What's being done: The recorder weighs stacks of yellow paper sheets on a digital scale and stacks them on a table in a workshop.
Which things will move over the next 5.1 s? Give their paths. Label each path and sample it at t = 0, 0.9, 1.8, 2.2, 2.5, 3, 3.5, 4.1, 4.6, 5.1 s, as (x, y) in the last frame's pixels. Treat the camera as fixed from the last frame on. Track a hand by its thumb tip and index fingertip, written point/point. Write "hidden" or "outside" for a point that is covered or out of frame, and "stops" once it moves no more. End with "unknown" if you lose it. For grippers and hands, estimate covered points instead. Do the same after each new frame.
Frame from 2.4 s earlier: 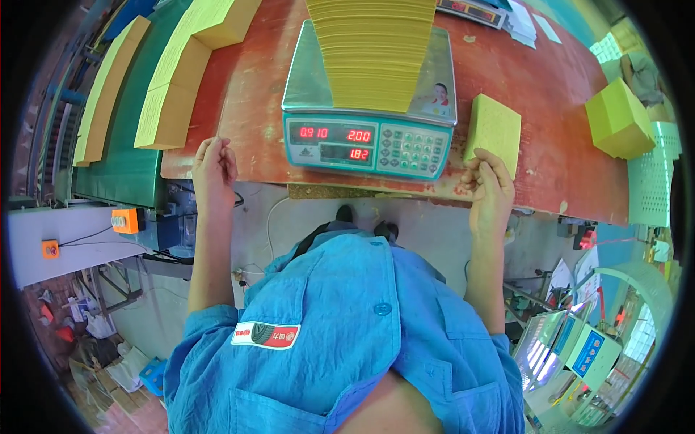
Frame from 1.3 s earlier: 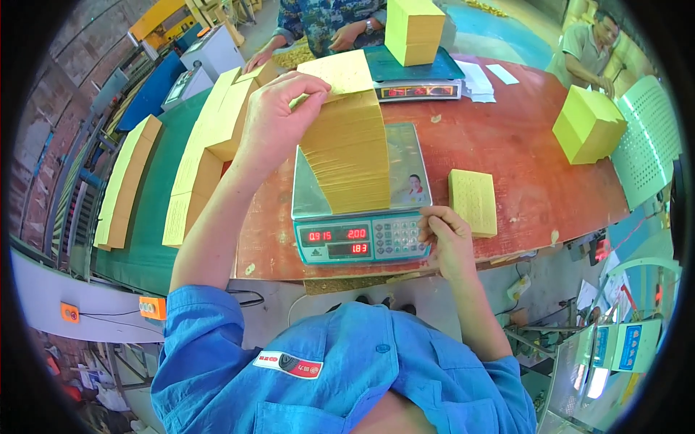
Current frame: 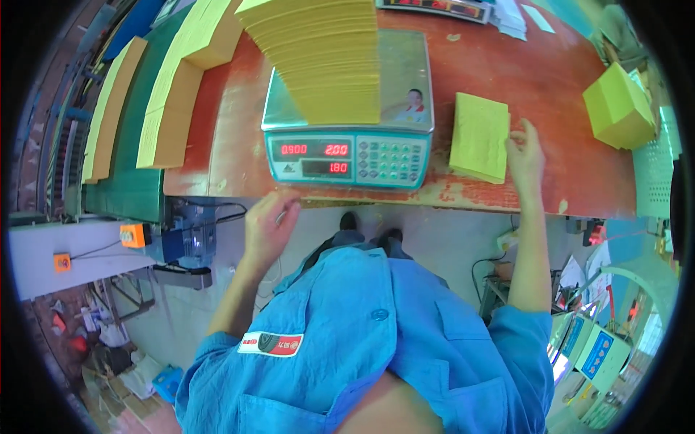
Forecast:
tall yellow paper stack: (324, 60) (293, 49) (525, 71) (578, 91) (590, 91) (605, 105) stops
yellow paper block: (211, 38) (211, 38) (211, 38) (211, 38) (211, 38) (211, 38) (211, 38) (226, 50) (239, 70) (219, 129)
yellow paper block: outside outside outside outside outside outside outside (229, 7) (236, 17) (204, 66)
left hand: (296, 207)/(295, 199) outside/(279, 14) (475, 14)/(484, 31) (585, 67)/(573, 73) (594, 69)/(581, 75) (533, 51)/(505, 31) (192, 73)/(185, 73) outside (254, 11)/(249, 1) (226, 80)/(188, 56)
right hand: (510, 143)/(519, 122) (372, 64)/(374, 48) (553, 124)/(535, 116) (585, 129)/(573, 125) (586, 156)/(589, 150) (590, 154)/(588, 147) (290, 221)/(269, 199) (265, 201)/(261, 186) (267, 220)/(260, 204) (276, 228)/(270, 221)

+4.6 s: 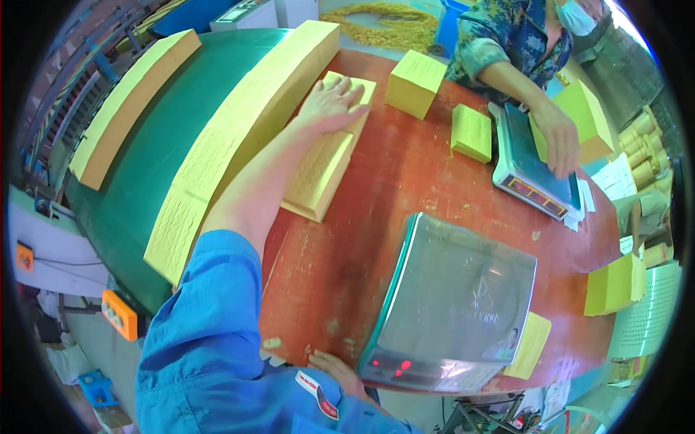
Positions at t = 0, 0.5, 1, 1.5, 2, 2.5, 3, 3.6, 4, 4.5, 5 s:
yellow paper block: (315, 179) (304, 301) (307, 367) (442, 364) (497, 309) (479, 324) stops
yellow paper block: (345, 109) (372, 288) (372, 288) (372, 288) (372, 288) (323, 233) (247, 343) (254, 381) outside (557, 312) (556, 305)
left hand: (364, 107)/(358, 85) (342, 250)/(288, 169) (308, 375)/(276, 333) (333, 360)/(398, 321) (389, 344)/(424, 351) (336, 242)/(332, 181) (216, 334)/(194, 297) (239, 369)/(241, 340) (325, 375)/(388, 323) (568, 253)/(532, 225) (559, 245)/(513, 207)
right hand: (315, 381)/(309, 362) (325, 392)/(320, 385) (314, 381)/(298, 360) (414, 420)/(466, 401) (481, 339)/(507, 311) (453, 404)/(491, 391) (284, 311)/(290, 276) (283, 378)/(299, 345) (503, 370)/(467, 358) (555, 264)/(538, 264) (550, 266)/(531, 271)

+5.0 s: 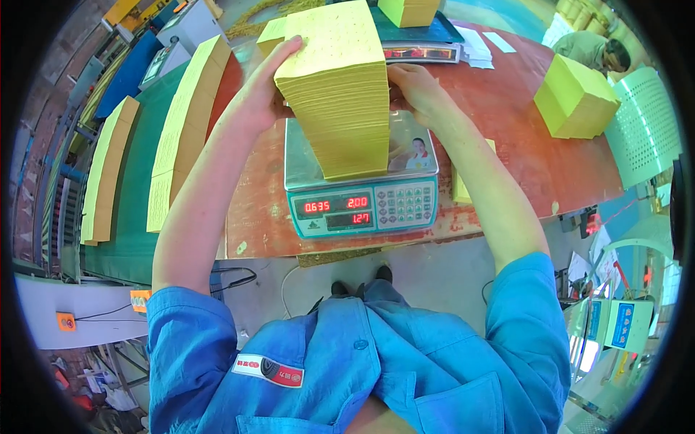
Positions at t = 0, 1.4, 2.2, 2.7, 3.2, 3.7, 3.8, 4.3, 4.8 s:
yellow paper block: (335, 65) (312, 68) stops
small bundle of yellow sheets: hidden (474, 169) (474, 169) (477, 165) (477, 166) (488, 187) (489, 195) (408, 58) (329, 30)
left hand: (296, 40)/(305, 53) (252, 257)/(234, 240) (463, 226)/(466, 213) (469, 199)/(475, 190) (466, 196)/(472, 188) (477, 222)/(480, 218) (475, 237)/(482, 206) (358, 66)/(343, 64) (286, 31)/(286, 42)
right hand: (377, 67)/(369, 81) (517, 187)/(520, 177) (514, 190)/(519, 180) (515, 189)/(519, 179) (509, 189)/(514, 180) (499, 194)/(490, 191) (498, 206)/(493, 194) (465, 77)/(448, 66) (363, 19)/(366, 10)

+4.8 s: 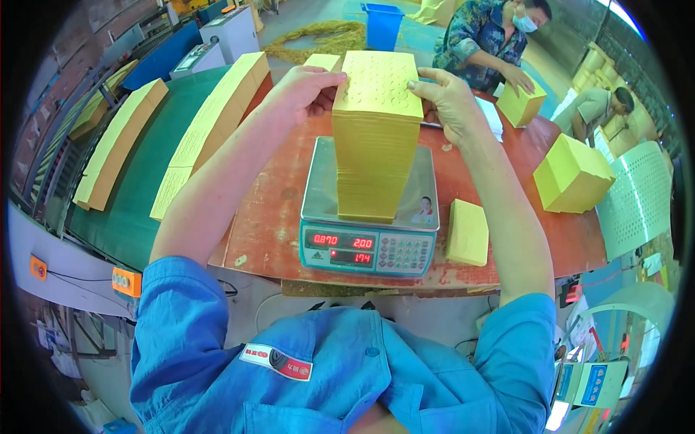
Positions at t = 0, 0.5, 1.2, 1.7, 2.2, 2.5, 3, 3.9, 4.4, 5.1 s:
yellow paper block: (371, 190) (371, 190) (371, 190) (371, 190) (371, 190) (371, 190) (371, 190) (371, 190) (371, 190) (356, 205)
yellow paper block: (376, 136) (376, 136) (376, 136) (376, 136) (376, 136) (376, 136) (376, 136) (376, 136) (376, 136) (329, 145)
thin bunch of yellow sheets: hidden hidden hidden hidden hidden (390, 84) (392, 80) (474, 230) (467, 225) (467, 225)
left hand: (343, 75)/(340, 85) (346, 82)/(343, 92) (197, 211)/(206, 211) (218, 183)/(227, 184) (354, 120)/(365, 104) (368, 109)/(369, 103) (370, 95)/(369, 94) (343, 298)/(342, 288) (250, 77)/(262, 89) (312, 102)/(327, 116)
right hand: (410, 84)/(412, 75) (409, 87)/(416, 76) (494, 205)/(492, 197) (460, 187)/(456, 179) (447, 200)/(442, 191) (457, 218)/(453, 209) (463, 220)/(456, 212) (485, 231)/(487, 216) (415, 126)/(403, 123) (361, 240)/(346, 240)

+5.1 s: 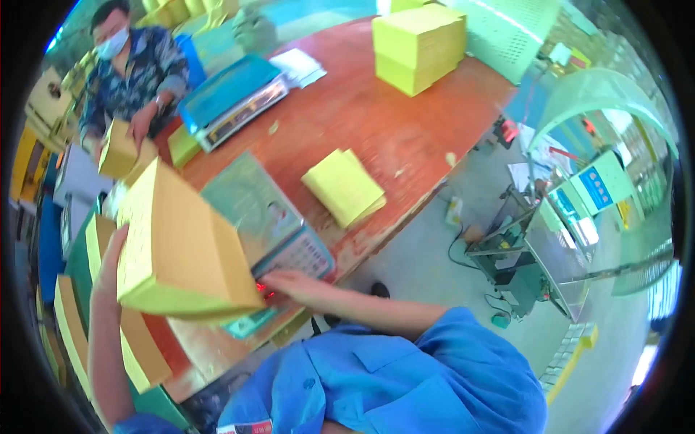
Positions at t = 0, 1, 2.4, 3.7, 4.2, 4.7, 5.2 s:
yellow paper block: (219, 271) (394, 94) (404, 77) stops
yellow paper block: (161, 244) (358, 71) (419, 40) stops
yellow paper block: (147, 363) (147, 363) (142, 354) (192, 305) (216, 205) (228, 210) (228, 210)
yellow paper block: (120, 303) (120, 303) (120, 303) (120, 303) (120, 303) (120, 303) (157, 317)
left hand: (124, 223)/(147, 216) (326, 71)/(339, 77) (151, 367)/(155, 365) (185, 332)/(185, 303) (218, 225)/(231, 196) (105, 313)/(109, 315) (146, 313)/(150, 304)
right hand: (265, 280)/(258, 286) (399, 92)/(387, 102) (315, 248)/(298, 251) (247, 346)/(197, 313) (235, 221)/(203, 184) (237, 262)/(197, 238) (196, 346)/(174, 333)

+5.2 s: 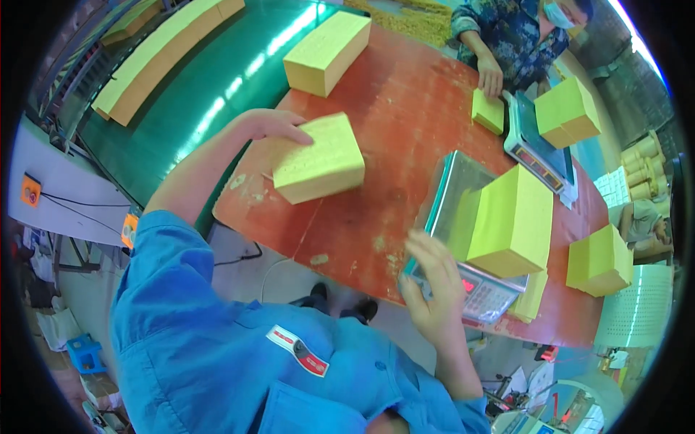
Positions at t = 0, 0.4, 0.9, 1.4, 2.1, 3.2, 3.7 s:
yellow paper block: (510, 222) (510, 222) (510, 222) (510, 222) (510, 222) (469, 232) (468, 221)
yellow paper block: (319, 158) (333, 236) (323, 272) (388, 253) (528, 170) (508, 160) (499, 181)
left hand: (312, 140)/(313, 135) (264, 195)/(254, 175) (292, 288)/(291, 263) (326, 271)/(353, 239) (572, 181)/(540, 171) (525, 167)/(519, 166) (330, 226)/(315, 200)
right hand: (406, 276)/(412, 247) (360, 229)/(362, 212) (348, 274)/(355, 249) (460, 300)/(449, 267) (558, 212)/(545, 211) (555, 208)/(533, 188) (554, 314)/(555, 308)

